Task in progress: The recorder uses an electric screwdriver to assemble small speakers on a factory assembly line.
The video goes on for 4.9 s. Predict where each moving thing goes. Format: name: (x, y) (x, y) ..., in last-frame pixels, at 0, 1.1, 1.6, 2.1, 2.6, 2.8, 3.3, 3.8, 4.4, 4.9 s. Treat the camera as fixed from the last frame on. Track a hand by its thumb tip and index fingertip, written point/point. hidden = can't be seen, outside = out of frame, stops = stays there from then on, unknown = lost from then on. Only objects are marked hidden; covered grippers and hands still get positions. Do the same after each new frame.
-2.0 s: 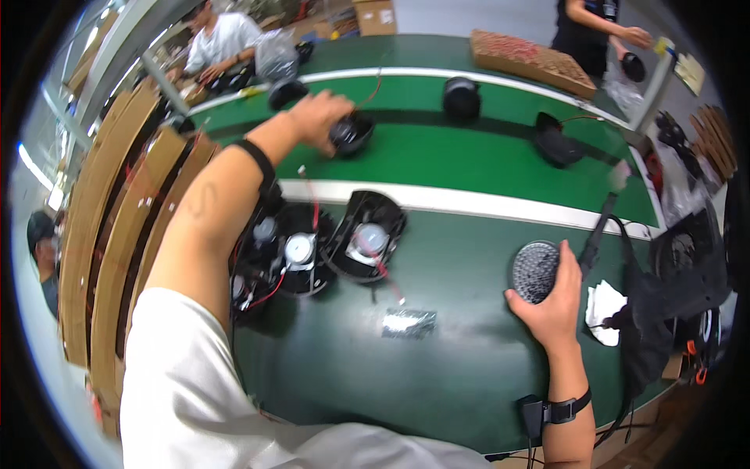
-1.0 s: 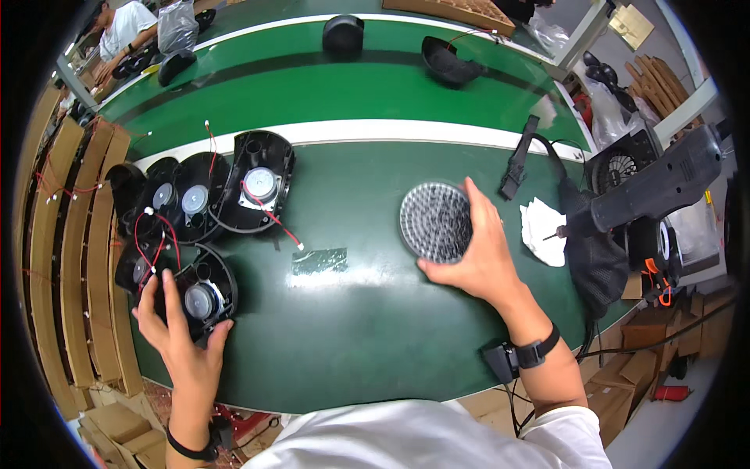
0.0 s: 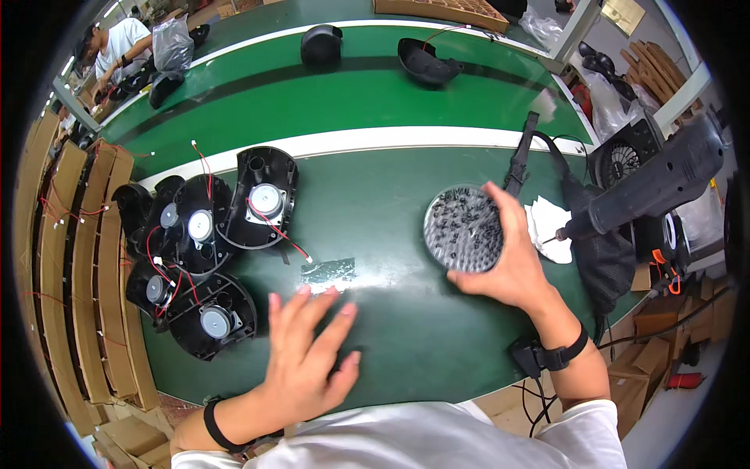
round gray screw tray: (464, 229) (457, 209) (457, 209) (457, 209) (457, 209) (457, 209) (457, 209) (451, 213) (453, 220) (458, 200)
left hand: (347, 360)/(346, 311) (369, 320)/(378, 278) (369, 323)/(378, 282) (370, 321)/(380, 281) stops
right hand: (458, 275)/(496, 185) (430, 270)/(459, 201) (441, 289)/(456, 215) (433, 283)/(438, 215) (438, 265)/(442, 196) (435, 281)/(433, 213) (441, 245)/(440, 186) (447, 258)/(476, 166) (425, 263)/(499, 184) (433, 233)/(504, 176)

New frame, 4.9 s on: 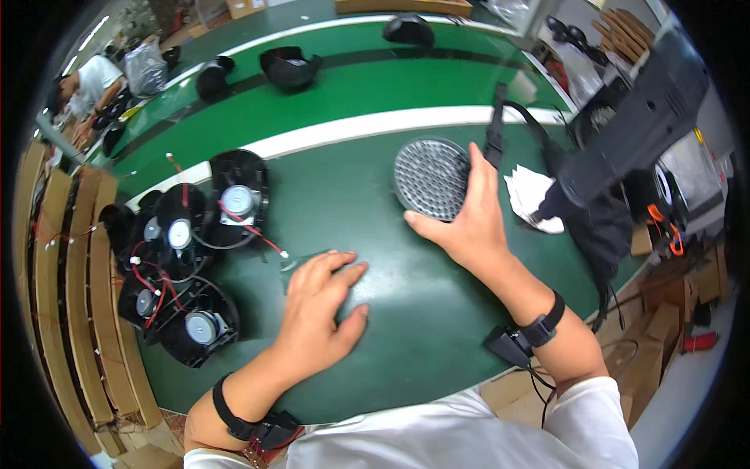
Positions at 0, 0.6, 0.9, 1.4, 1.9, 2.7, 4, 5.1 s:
black speaker housing with red wire: (289, 67) (276, 65) (287, 66) (330, 260) (323, 256) (324, 255) (335, 244) (348, 251)
left hand: (360, 310)/(363, 269) (375, 305)/(374, 265) (366, 303)/(365, 271) (354, 322)/(314, 227) (366, 324)/(324, 238) (371, 329)/(329, 243) (376, 277)/(351, 238) (369, 283)/(349, 234)
right hand: (413, 217)/(479, 149) (271, 82)/(331, 58) (297, 90)/(344, 55) (406, 309)/(395, 211) (399, 296)/(373, 257) (396, 298)/(377, 258) (401, 270)/(373, 244) (588, 260)/(592, 242)

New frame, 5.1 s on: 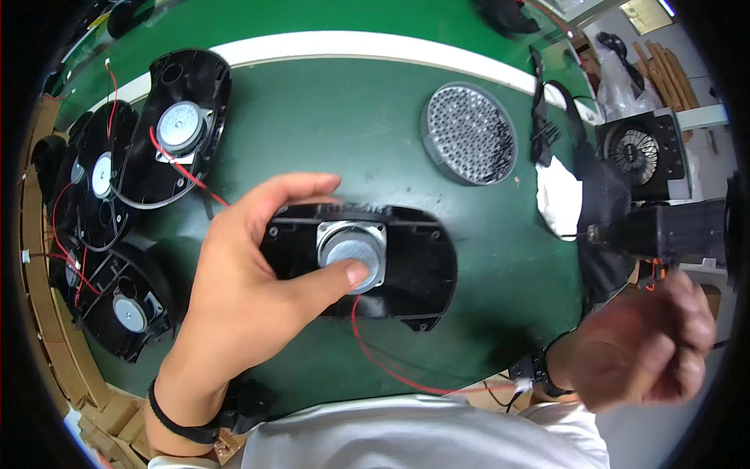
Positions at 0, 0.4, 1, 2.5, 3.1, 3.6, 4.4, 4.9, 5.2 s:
dark electric screwdriver: (674, 231) (659, 120) (634, 124) (623, 128) (619, 122) (666, 197) (657, 305) (648, 313) (650, 318)
black speaker housing with red wire: (355, 264) (343, 259) (344, 262) hidden (348, 262) (346, 254) (351, 239) stops
left hand: (354, 273)/(331, 194) (343, 267)/(318, 209) (351, 275)/(336, 207) unknown
right hand: (638, 322)/(651, 308) (650, 110)/(657, 86) (589, 86)/(594, 44) (576, 94)/(593, 71) (569, 92)/(586, 71) (699, 181)/(705, 135) unknown

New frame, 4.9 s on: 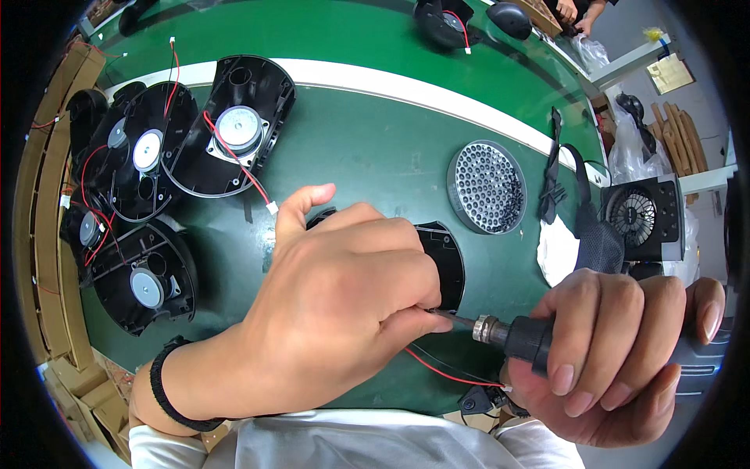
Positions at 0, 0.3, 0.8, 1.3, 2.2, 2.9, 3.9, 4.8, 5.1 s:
dark electric screwdriver: (621, 352) (622, 355) (603, 328) (579, 305) (558, 311) (552, 316) (558, 321) (564, 321) (557, 318)
black speaker housing with red wire: (387, 265) (387, 265) (372, 261) (389, 276) (396, 284) (398, 284) (404, 301) (409, 301) (410, 301)
left hand: (420, 329)/(416, 315) (426, 333)/(418, 315) (363, 258)/(374, 185) (379, 298)/(392, 235) (379, 313)/(409, 260) (379, 321)/(415, 268) (374, 359)/(411, 281) (376, 328)/(410, 282) (378, 327)/(412, 280)
right hand: (665, 386)/(696, 311) (655, 393)/(693, 314) (637, 349)/(676, 272) (600, 320)/(635, 247) (578, 351)/(628, 278) (567, 361)/(616, 286) (562, 360)/(609, 282) (571, 359)/(618, 287) (562, 356)/(608, 283)

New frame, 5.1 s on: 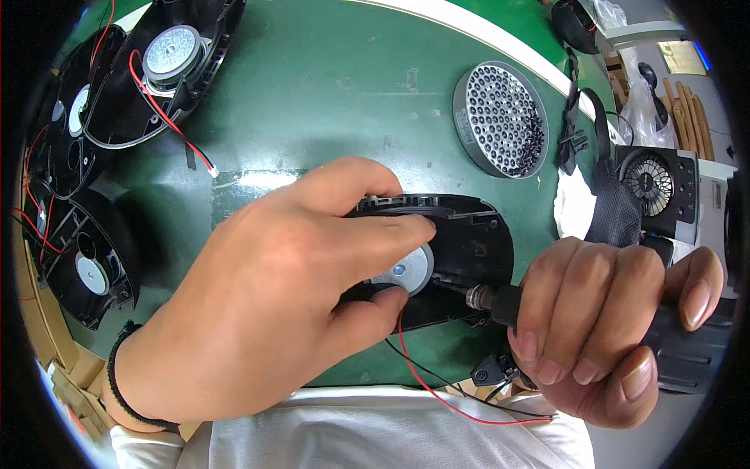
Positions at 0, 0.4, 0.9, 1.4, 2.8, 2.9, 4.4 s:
dark electric screwdriver: (621, 328) (616, 331) (616, 351) (669, 370) (671, 139) (667, 136) (597, 365)
black speaker housing with red wire: (404, 263) (407, 262) (412, 252) (390, 243) (325, 234) (322, 232) (361, 238)
left hand: (363, 300)/(408, 238) (364, 305)/(416, 236) (374, 290)/(417, 235) (387, 294)/(403, 229) (303, 293)/(314, 210) (311, 291)/(323, 211) (312, 317)/(365, 232)
right hand: (617, 382)/(691, 292) (604, 382)/(686, 290) (586, 365)/(668, 308) (607, 388)/(656, 301) (608, 96)/(629, 73) (607, 96)/(627, 70) (625, 424)/(597, 400)

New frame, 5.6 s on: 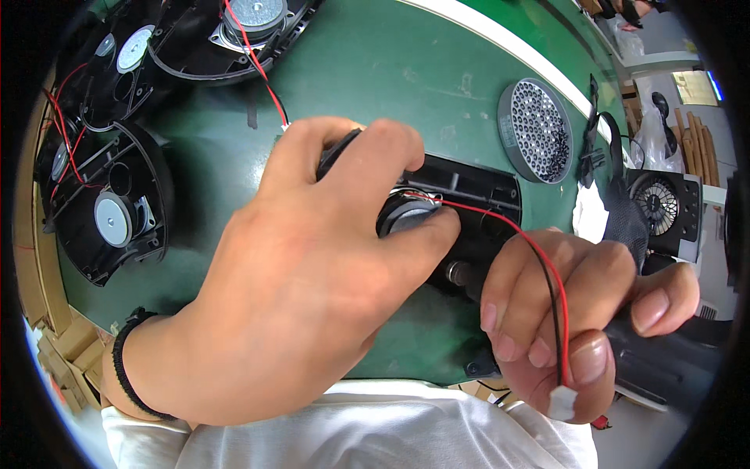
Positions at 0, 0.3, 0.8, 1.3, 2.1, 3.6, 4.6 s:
dark electric screwdriver: (627, 334) (635, 389) hidden (714, 278) (712, 173) (692, 296) (662, 269)
black speaker housing with red wire: (416, 217) (416, 209) outside outside hidden hidden hidden
black speaker housing with red wire: outside outside outside outside hidden (385, 200) (409, 200)
left hand: (375, 290)/(446, 229) (385, 284)/(448, 230) outside outside unknown
right hand: (579, 359)/(657, 313) (506, 378)/(606, 347) unknown

